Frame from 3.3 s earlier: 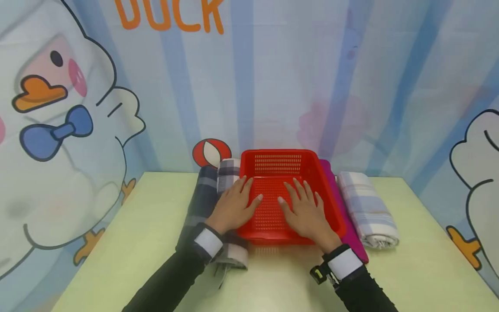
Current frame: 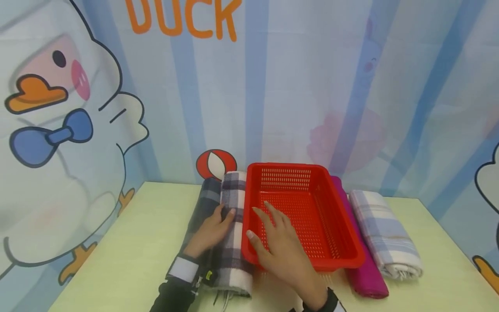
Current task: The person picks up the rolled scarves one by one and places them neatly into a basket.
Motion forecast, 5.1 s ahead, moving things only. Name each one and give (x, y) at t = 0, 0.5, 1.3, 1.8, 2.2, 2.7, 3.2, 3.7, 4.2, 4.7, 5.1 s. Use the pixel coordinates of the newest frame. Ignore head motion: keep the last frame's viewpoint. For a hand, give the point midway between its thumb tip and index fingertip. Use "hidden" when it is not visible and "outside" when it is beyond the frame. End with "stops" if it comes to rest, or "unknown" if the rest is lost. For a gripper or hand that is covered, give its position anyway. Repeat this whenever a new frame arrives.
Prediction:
left hand: (230, 206) (232, 210) (235, 211) (234, 215) (237, 215) (235, 214) (235, 214) (234, 211) (234, 210) (232, 210) (231, 209)
right hand: (250, 217) (237, 231) (237, 234) (238, 232) (237, 234) stops

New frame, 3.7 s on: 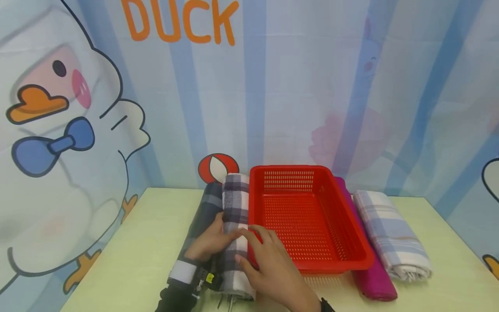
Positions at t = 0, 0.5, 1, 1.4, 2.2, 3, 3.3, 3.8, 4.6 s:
rolled white and purple plaid scarf: (236, 232) (236, 232) (236, 231) (234, 229) (233, 227) (230, 223) (229, 223) stops
left hand: (237, 215) (237, 214) (235, 214) (233, 213) (231, 211) (227, 208) (227, 207) (225, 206) (225, 204)

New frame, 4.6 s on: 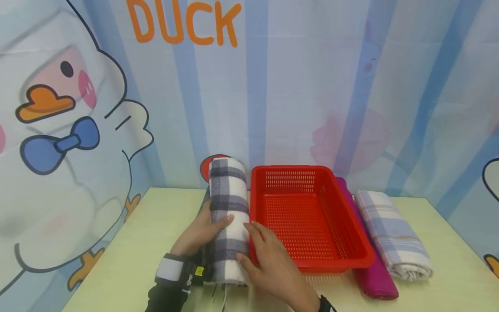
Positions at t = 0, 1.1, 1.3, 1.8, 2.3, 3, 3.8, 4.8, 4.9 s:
rolled white and purple plaid scarf: (230, 218) (228, 215) (227, 215) (227, 214) (226, 212) (227, 209) (230, 209) (233, 207) (234, 207)
left hand: (227, 203) (227, 199) (227, 198) (226, 197) (226, 196) (227, 195) (229, 194) (231, 194) (233, 193)
right hand: (242, 234) (239, 232) (239, 232) (240, 231) (242, 228) (244, 225) (245, 224) (250, 218) (251, 216)

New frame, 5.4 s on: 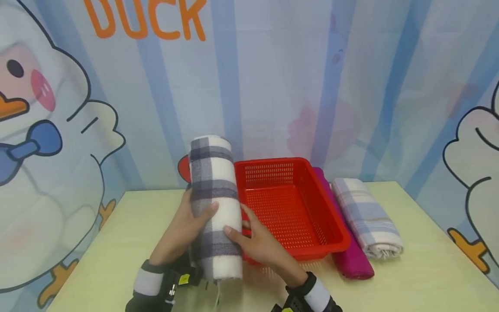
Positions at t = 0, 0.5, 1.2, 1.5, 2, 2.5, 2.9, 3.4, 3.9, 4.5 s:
rolled white and purple plaid scarf: (215, 205) (216, 203) (220, 202) (224, 200) (229, 197) (232, 197) (234, 196) (239, 195) (244, 192) (252, 190)
left hand: (213, 190) (212, 189) (215, 187) (218, 186) (223, 183) (225, 183) (228, 180) (232, 181) (236, 181) (240, 183)
right hand: (231, 208) (230, 205) (234, 199) (237, 194) (238, 185) (241, 180) (244, 178) (247, 177) (253, 175) (261, 173)

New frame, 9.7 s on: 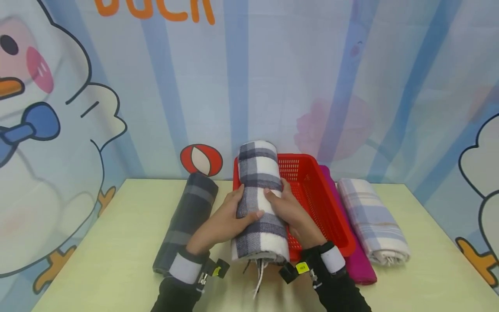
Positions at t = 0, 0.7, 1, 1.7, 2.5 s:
right hand: (269, 180) (266, 170) (265, 170) (264, 170) (261, 166)

